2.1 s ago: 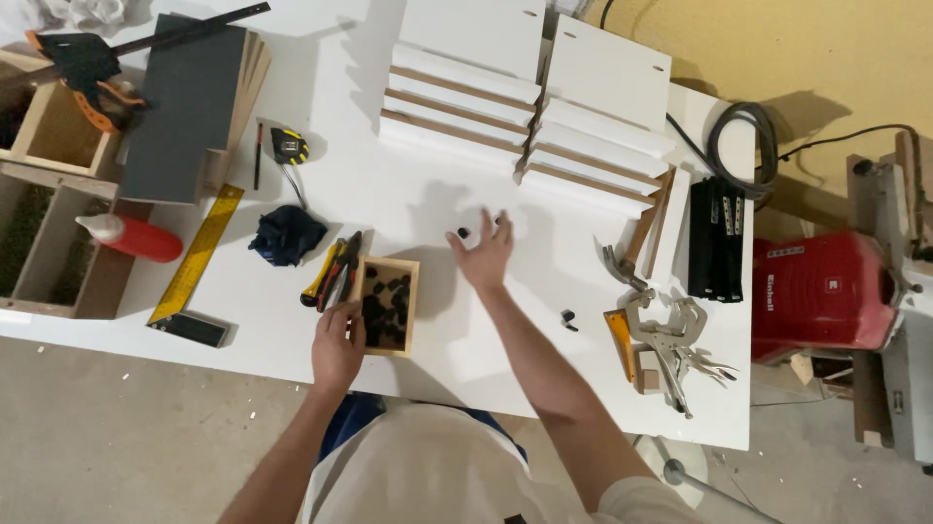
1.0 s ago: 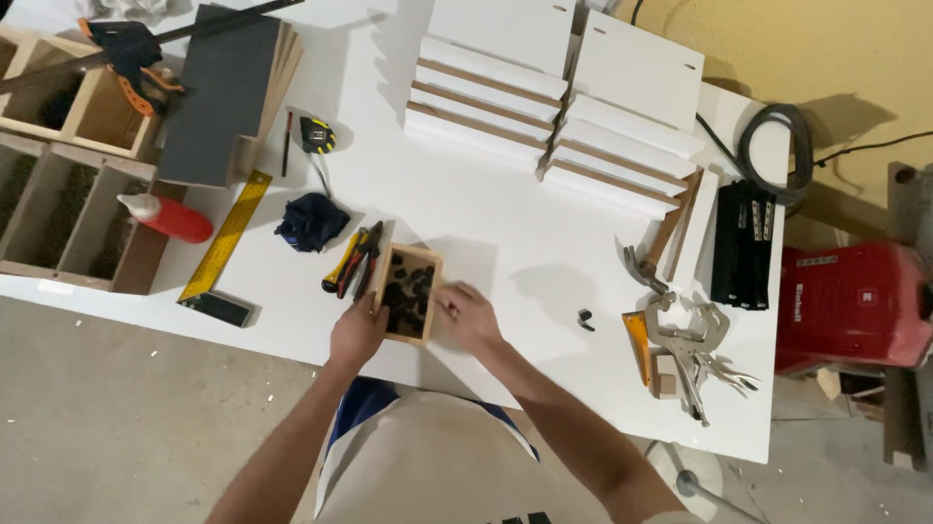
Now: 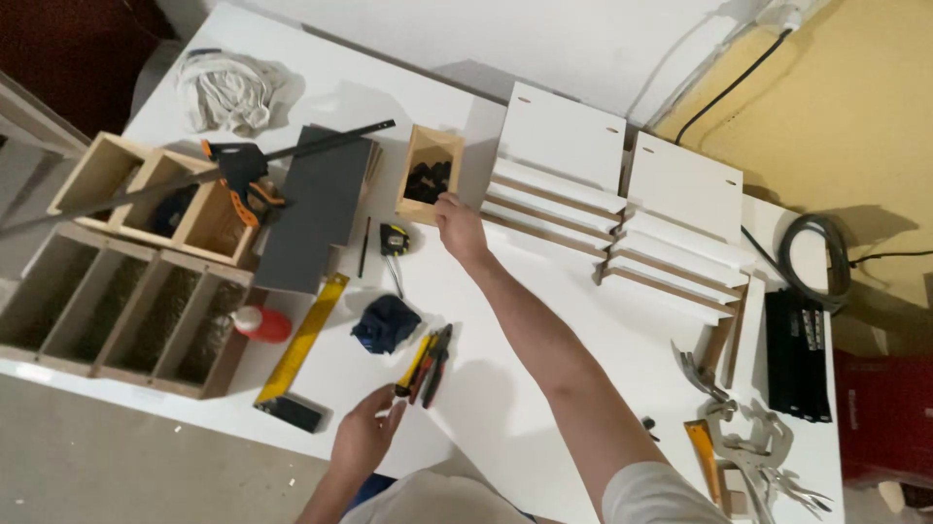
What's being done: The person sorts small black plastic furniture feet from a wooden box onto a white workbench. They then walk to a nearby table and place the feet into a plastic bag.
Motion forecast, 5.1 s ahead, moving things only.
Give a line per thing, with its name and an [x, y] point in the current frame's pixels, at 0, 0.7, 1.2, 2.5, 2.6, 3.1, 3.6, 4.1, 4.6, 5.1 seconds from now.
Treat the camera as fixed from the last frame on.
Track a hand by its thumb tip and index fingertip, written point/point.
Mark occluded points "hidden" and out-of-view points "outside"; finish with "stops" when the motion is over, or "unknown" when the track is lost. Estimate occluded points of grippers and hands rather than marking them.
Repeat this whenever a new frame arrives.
small wooden box: [430, 175] [425, 176] [476, 336] [565, 395] [587, 394] [526, 386] [506, 374] [499, 364] stops
left hand: [401, 406]/[392, 390] [350, 368]/[350, 359] [459, 358]/[443, 331] [589, 355]/[567, 341] [609, 364]/[590, 343] [543, 359]/[527, 336] [504, 333]/[508, 324] [496, 323]/[500, 317] [543, 382]/[551, 370] [591, 405]/[588, 385]
right hand: [443, 215]/[441, 220] [432, 218]/[423, 209] [477, 390]/[470, 385] [595, 435]/[589, 423] [616, 438]/[611, 423] [531, 438]/[537, 428] [512, 423]/[507, 419] [501, 409]/[500, 405] [601, 412]/[619, 405] [608, 437]/[608, 428]

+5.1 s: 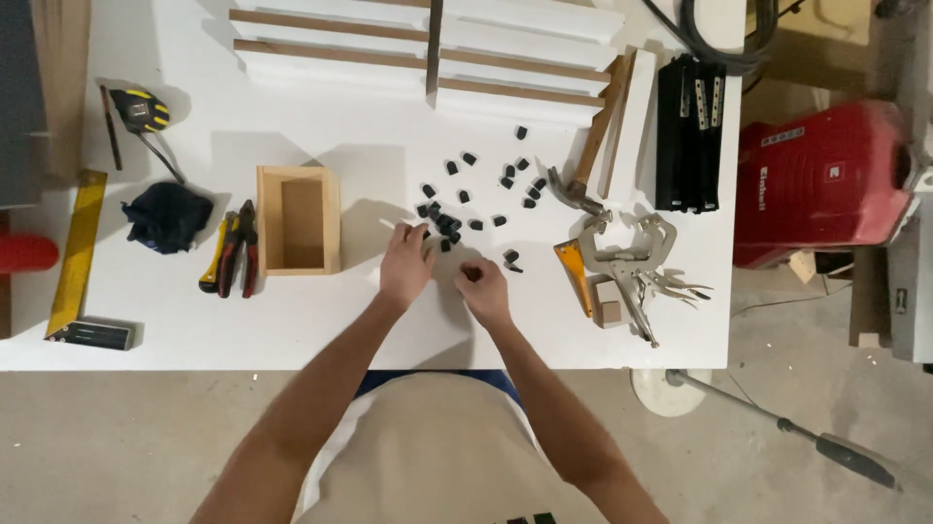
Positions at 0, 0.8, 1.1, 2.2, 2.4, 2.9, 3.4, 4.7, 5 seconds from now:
left hand: [427, 249]/[423, 228] [463, 258]/[448, 250] [446, 242]/[439, 232] [415, 241]/[418, 228] [426, 219]/[433, 213] [428, 254]/[427, 242] [428, 238]/[431, 228] [448, 250]/[450, 242] [438, 254]/[440, 244]
right hand: [459, 277]/[464, 268] [485, 248]/[466, 260] [495, 247]/[471, 257] [419, 216]/[399, 221] [487, 248]/[470, 256] [445, 236]/[421, 245] [463, 249]/[444, 255] [476, 243]/[469, 225] [471, 251]/[467, 243]

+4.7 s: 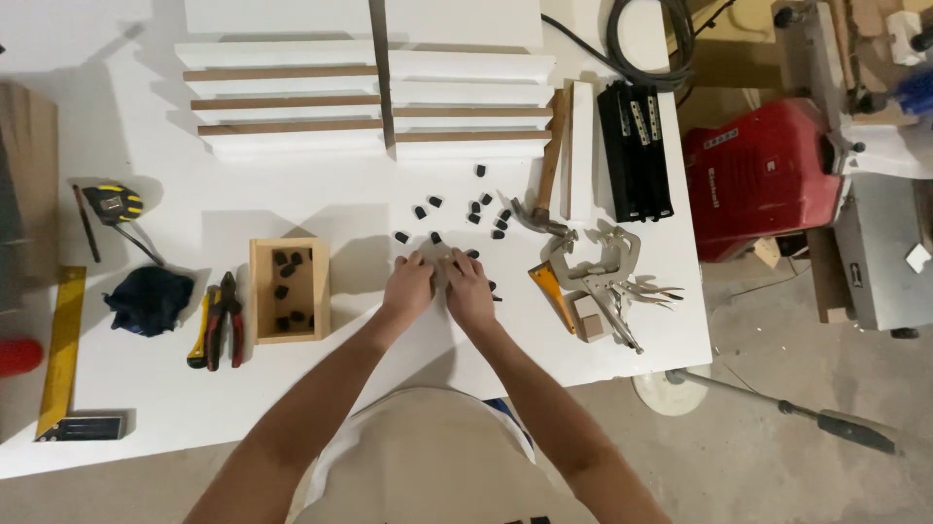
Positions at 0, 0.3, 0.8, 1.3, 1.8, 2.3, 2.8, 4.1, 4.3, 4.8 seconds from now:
left hand: [428, 287]/[428, 279] [419, 292]/[419, 283] [417, 304]/[411, 293] [419, 318]/[413, 291] [340, 309]/[332, 299] [337, 310]/[337, 294] [401, 241]/[407, 233] [272, 298]/[263, 280] [328, 278]/[327, 260] [435, 215]/[440, 206]
right hand: [453, 276]/[443, 261] [449, 285]/[445, 278] [434, 290]/[423, 295] [432, 279]/[433, 273] [362, 283]/[356, 290] [396, 277]/[387, 265] [427, 246]/[424, 241] [316, 295]/[316, 277] [393, 284]/[395, 273] [493, 240]/[498, 232]

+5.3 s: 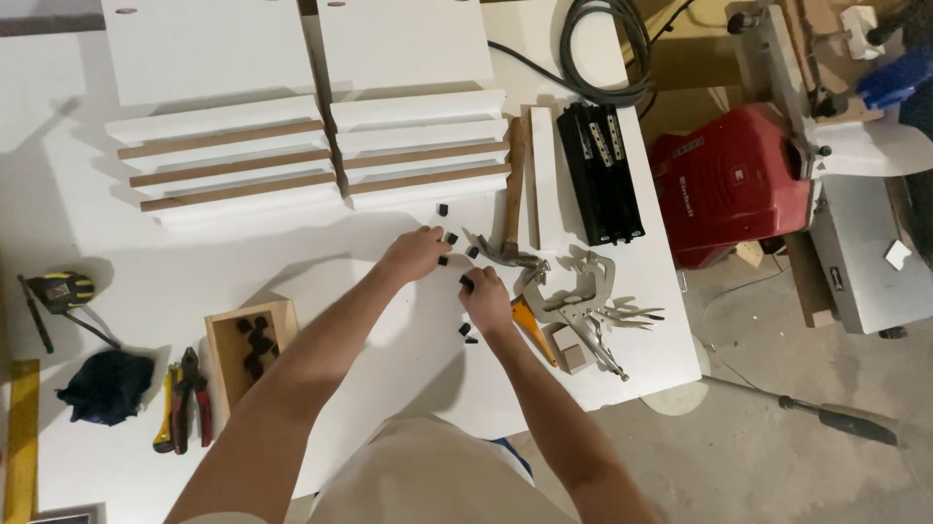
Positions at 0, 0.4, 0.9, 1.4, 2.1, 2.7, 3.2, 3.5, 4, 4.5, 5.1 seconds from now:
small wooden box: [252, 354] [252, 354] [252, 354] [252, 354] [252, 354] [252, 354] [252, 354] [252, 354] [252, 354] [99, 338] outside
black plastic foot with a protruding piece: [466, 332] [466, 332] [466, 332] [466, 332] [466, 332] [466, 332] [466, 332] [466, 332] [445, 333] [341, 354] [324, 341]
left hand: [435, 253]/[441, 256] [416, 269]/[416, 259] [260, 393]/[227, 363] [382, 317]/[383, 304] [440, 218]/[441, 217] [430, 260]/[431, 259] [252, 379]/[240, 366] [263, 410]/[256, 399] [238, 409]/[240, 425] [122, 392]/[142, 387] outside/[16, 222]
right hand: [469, 287]/[471, 279] [455, 295]/[463, 286] [245, 374]/[261, 352] [457, 278]/[453, 266] [447, 263]/[445, 258] [465, 330]/[464, 322] [272, 384]/[264, 370] [328, 390]/[323, 381] [434, 342]/[434, 332] [330, 371]/[327, 357] [305, 347]/[304, 339]

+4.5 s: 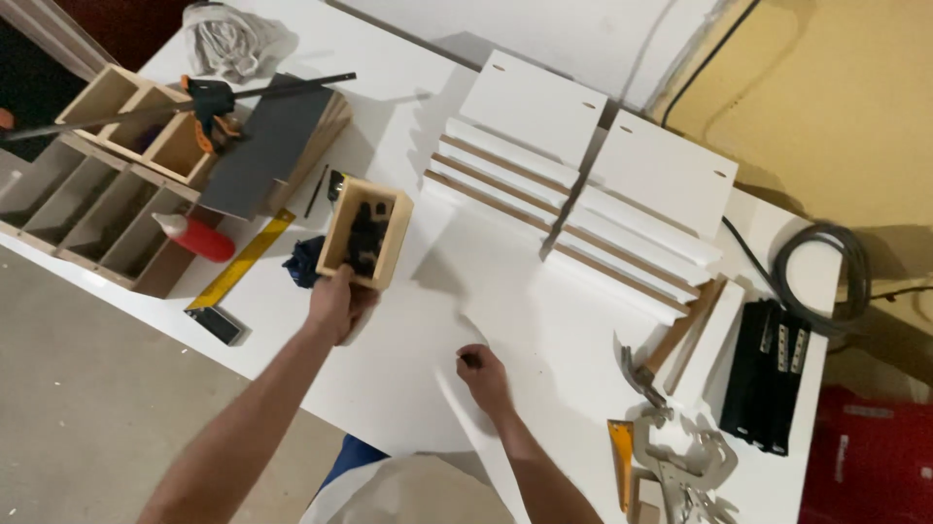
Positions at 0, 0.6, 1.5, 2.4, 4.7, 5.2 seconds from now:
small wooden box: [366, 233] [368, 112] [334, 122] hidden hidden hidden
black plastic foot with a protruding piece: [469, 358] [464, 342] [306, 357] hidden hidden hidden
left hand: [350, 273]/[353, 280] [358, 134]/[365, 142] [233, 447]/[234, 464] outside unknown
right hand: [457, 364]/[462, 353] [452, 334]/[456, 328] [285, 360]/[292, 354] [75, 499]/[90, 488] outside outside

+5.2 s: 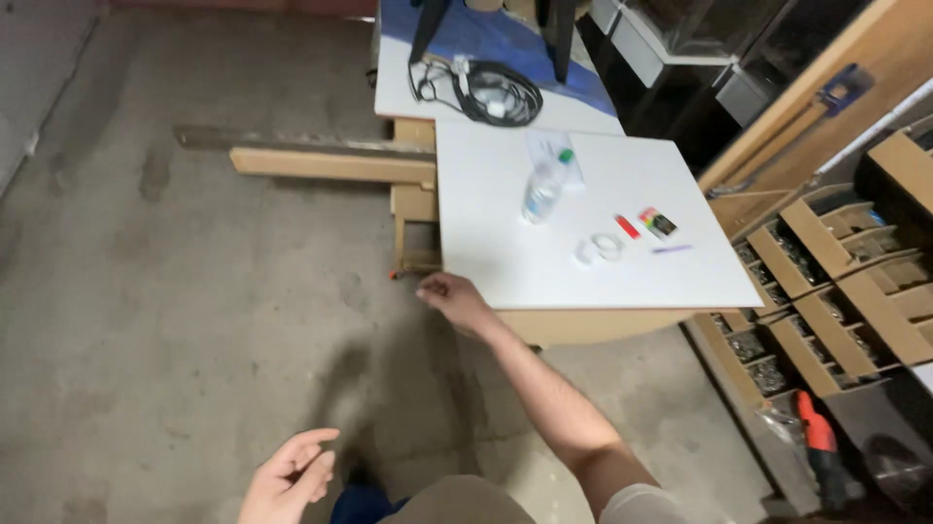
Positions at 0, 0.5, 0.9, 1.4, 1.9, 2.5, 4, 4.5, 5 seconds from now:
coiled black extension cord: [493, 92] [493, 92] [492, 88] [537, 45] [607, 120] [586, 142] stops
left hand: [326, 453]/[338, 439] [313, 187]/[322, 193] [399, 58]/[392, 76] [501, 47]/[512, 44] [559, 101]/[560, 118] [478, 94]/[476, 91] [456, 30]/[471, 18] [473, 40]/[485, 34] [473, 49]/[479, 49]
right hand: [421, 292]/[421, 290] [456, 115]/[465, 105] [456, 103]/[475, 110] [534, 54]/[536, 58] [576, 108]/[588, 113] [488, 96]/[490, 87] [482, 98]/[491, 110] [511, 76]/[507, 80] [529, 65]/[511, 78]

